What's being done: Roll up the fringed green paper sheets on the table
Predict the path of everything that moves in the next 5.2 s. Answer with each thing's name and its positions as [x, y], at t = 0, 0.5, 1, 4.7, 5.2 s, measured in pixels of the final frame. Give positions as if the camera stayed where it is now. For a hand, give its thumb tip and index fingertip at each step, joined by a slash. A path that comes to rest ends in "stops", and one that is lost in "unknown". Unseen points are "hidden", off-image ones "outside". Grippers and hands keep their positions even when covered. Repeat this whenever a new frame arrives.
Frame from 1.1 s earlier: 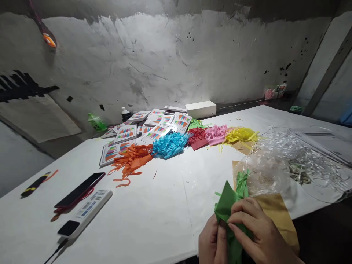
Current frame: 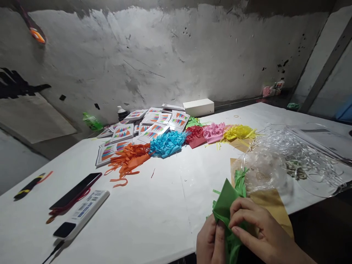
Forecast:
stack of fringed green paper: [230, 206] [230, 206] [231, 207] [257, 131] [257, 131]
left hand: [223, 221]/[232, 216] [224, 221]/[232, 216] [232, 228]/[235, 218] [279, 138]/[274, 138] [232, 188]/[228, 160]

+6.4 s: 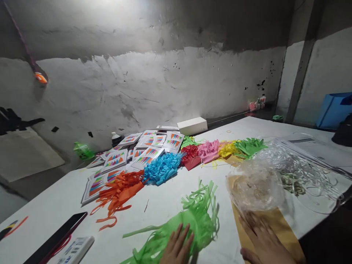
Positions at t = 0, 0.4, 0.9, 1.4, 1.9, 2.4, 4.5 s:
fringed green paper sheet: [184, 230] [186, 225] [197, 245] [200, 249] [199, 254] [201, 247] [204, 261]
brown paper sheet: [263, 220] [259, 193] [255, 194] stops
crumpled clear plastic bag: [255, 185] [245, 170] stops
left hand: outside/[195, 237] [198, 258]/[202, 239] outside/[208, 251] outside outside [189, 251]/[192, 260] outside
right hand: [243, 249]/[237, 217] [253, 210]/[241, 192] [224, 260]/[213, 262] [227, 258]/outside [220, 258]/[212, 259] [214, 245]/[213, 249] [220, 260]/outside

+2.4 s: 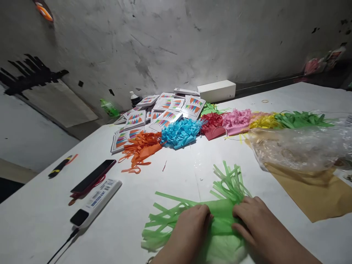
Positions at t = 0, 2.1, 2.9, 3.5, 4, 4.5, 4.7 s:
fringed green paper sheet: [220, 217] [225, 235] [223, 225] [221, 229] [220, 232] stops
left hand: [206, 215]/[208, 224] [212, 248]/[212, 250] [207, 221]/[212, 213] [201, 225]/[209, 233] [201, 224]/[207, 236] [209, 247]/[209, 245] [215, 237]/[210, 248]
right hand: [236, 220]/[235, 225] [247, 243]/[242, 255] [238, 215]/[235, 222] [243, 224]/[231, 229] [243, 224]/[238, 237] [241, 238]/[232, 242] [233, 243]/[232, 245]

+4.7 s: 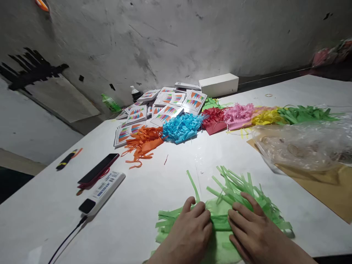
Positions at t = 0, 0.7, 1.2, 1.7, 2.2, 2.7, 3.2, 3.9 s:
left hand: [213, 225]/[208, 235] [211, 224]/[211, 227] [218, 223]/[214, 225] [208, 211]/[206, 215] [208, 211]/[210, 217] [209, 213]/[213, 220] [220, 218]/[213, 226] [214, 215]/[209, 220]
right hand: [231, 230]/[230, 232] [236, 221]/[232, 229] [235, 214]/[232, 224] [237, 213]/[233, 217] [238, 211]/[235, 216] [236, 212]/[235, 224] [232, 223]/[234, 234] [224, 215]/[228, 226]

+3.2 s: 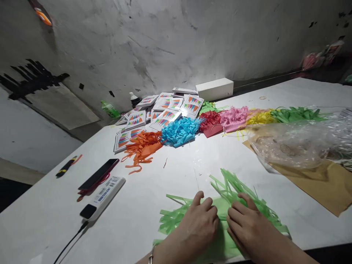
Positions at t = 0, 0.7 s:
right hand: [229, 222]/[231, 232] [222, 215]/[226, 225]

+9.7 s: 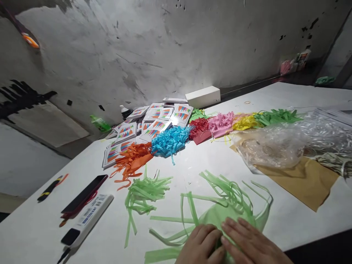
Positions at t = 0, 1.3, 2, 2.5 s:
left hand: [226, 252]/[225, 248] [202, 216]/[205, 221] [199, 223]/[207, 224] [205, 219]/[210, 224]
right hand: [248, 247]/[228, 238] [238, 210]/[230, 210] [230, 215]/[213, 202] [236, 216]/[231, 216]

